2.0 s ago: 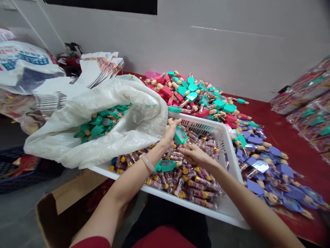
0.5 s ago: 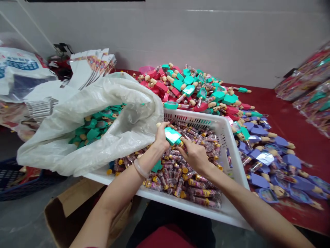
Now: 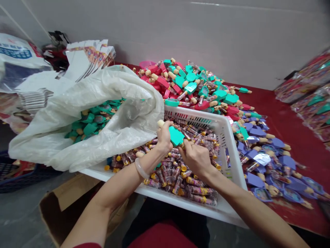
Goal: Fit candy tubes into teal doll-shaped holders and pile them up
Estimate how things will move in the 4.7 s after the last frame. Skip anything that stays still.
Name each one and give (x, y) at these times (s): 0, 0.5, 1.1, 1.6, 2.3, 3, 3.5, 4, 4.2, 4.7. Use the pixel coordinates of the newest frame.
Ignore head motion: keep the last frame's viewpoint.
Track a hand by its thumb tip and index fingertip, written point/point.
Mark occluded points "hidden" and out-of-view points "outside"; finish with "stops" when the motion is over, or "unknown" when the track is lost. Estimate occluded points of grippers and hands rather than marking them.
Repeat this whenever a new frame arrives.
teal doll-shaped holder: (176, 136) (176, 136) (177, 137) (174, 135) (174, 132) (177, 136) (185, 189) (192, 242) (191, 244) (186, 201)
yellow-capped candy tube: (184, 145) (184, 145) (186, 146) (183, 143) (184, 140) (186, 145) (200, 186) (210, 231) (203, 229) (200, 198)
left hand: (173, 122)/(172, 124) (174, 124)/(172, 125) (174, 124)/(173, 125) (174, 120)/(173, 123) (173, 116)/(173, 120) (176, 117)/(173, 124) (183, 203)/(180, 192) outside/(195, 247) outside/(199, 245) (172, 199)/(184, 189)
right hand: (180, 146)/(183, 142) (180, 147)/(183, 142) (181, 147)/(182, 144) (179, 141)/(182, 151) (180, 142)/(182, 146) (178, 147)/(179, 147) (201, 179)/(201, 182) (215, 211)/(215, 222) (210, 216)/(208, 223) (202, 197)/(202, 198)

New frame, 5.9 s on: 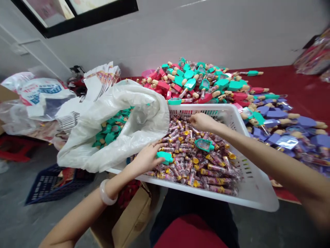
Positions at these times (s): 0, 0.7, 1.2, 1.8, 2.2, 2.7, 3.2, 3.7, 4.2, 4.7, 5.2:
teal doll-shaped holder: (165, 158) (178, 135) (181, 125) (183, 129) (183, 129) (184, 130) (183, 130) (181, 129) (184, 132) (186, 133) (181, 136)
yellow-capped candy tube: hidden (196, 131) (192, 137) (192, 139) (192, 140) (193, 141) (192, 139) (190, 137) (192, 142) (194, 145) (200, 141)
left hand: (165, 157)/(167, 145) (172, 136)/(173, 136) (185, 133)/(181, 127) (189, 136)/(184, 129) (189, 137)/(182, 128) (190, 137)/(182, 130) (189, 137)/(181, 129) (187, 136)/(180, 128) (188, 139)/(183, 132) (190, 141)/(185, 133) (183, 142)/(183, 138)

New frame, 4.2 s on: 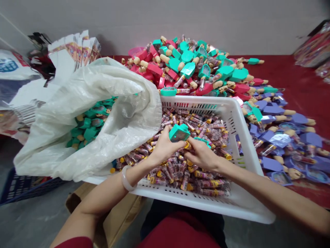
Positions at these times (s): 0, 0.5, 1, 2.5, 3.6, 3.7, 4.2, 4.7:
teal doll-shaped holder: (179, 134) (182, 137) (177, 143) (185, 162) (190, 166) (190, 165) (188, 164) (190, 162)
yellow-capped candy tube: (188, 145) (190, 148) (198, 146) (196, 161) (199, 168) (200, 166) (203, 168) (209, 165)
left hand: (184, 142)/(177, 133) (185, 146)/(180, 135) (179, 152)/(178, 143) (192, 165)/(187, 168) (187, 172)/(190, 164) (185, 169)/(191, 162) (187, 173)/(188, 168) (189, 169)/(190, 149)
right hand: (186, 151)/(184, 148) (188, 153)/(187, 153) (193, 150)/(196, 152) (197, 161)/(197, 158) (198, 171)/(200, 171) (196, 171)/(201, 173) (202, 171)/(202, 168) (205, 166)/(209, 166)

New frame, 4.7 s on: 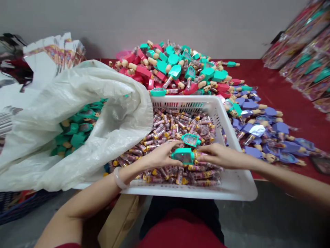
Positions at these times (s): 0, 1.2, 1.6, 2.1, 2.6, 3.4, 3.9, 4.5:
teal doll-shaped holder: (191, 140) (149, 117) (153, 119) (161, 127) (171, 147) (172, 155) (172, 160) (170, 169)
yellow-capped candy tube: hidden hidden hidden (177, 130) (182, 143) (182, 149) (182, 156) (180, 161)
yellow-capped candy tube: hidden hidden hidden (184, 130) (189, 150) (189, 153) (189, 165) (186, 174)
left hand: (183, 163)/(182, 145) (157, 125)/(146, 112) (157, 127)/(148, 112) (166, 139)/(158, 122) (170, 154)/(173, 137) (171, 159)/(173, 156) (173, 167)/(169, 167) (173, 174)/(170, 176)
right hand: (196, 158)/(200, 158) (176, 129)/(174, 129) (177, 128)/(174, 123) (176, 136)/(174, 132) (188, 148)/(179, 142) (189, 153)/(178, 146) (190, 158)/(178, 151) (187, 166)/(178, 160)

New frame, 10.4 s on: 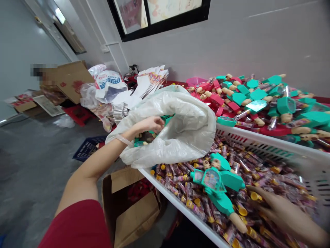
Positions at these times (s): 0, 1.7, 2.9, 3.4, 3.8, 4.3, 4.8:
yellow-capped candy tube: hidden (252, 193) hidden hidden (248, 196) (254, 205) (253, 201)
teal doll-shaped holder: hidden hidden (251, 173) (239, 187) (238, 190) (239, 194) (244, 191)
left hand: (163, 133)/(165, 129) (148, 138)/(146, 133) (259, 186)/(251, 175) (248, 198)/(247, 190) (252, 199)/(241, 196) (253, 201)/(240, 198) (240, 198)/(248, 189)

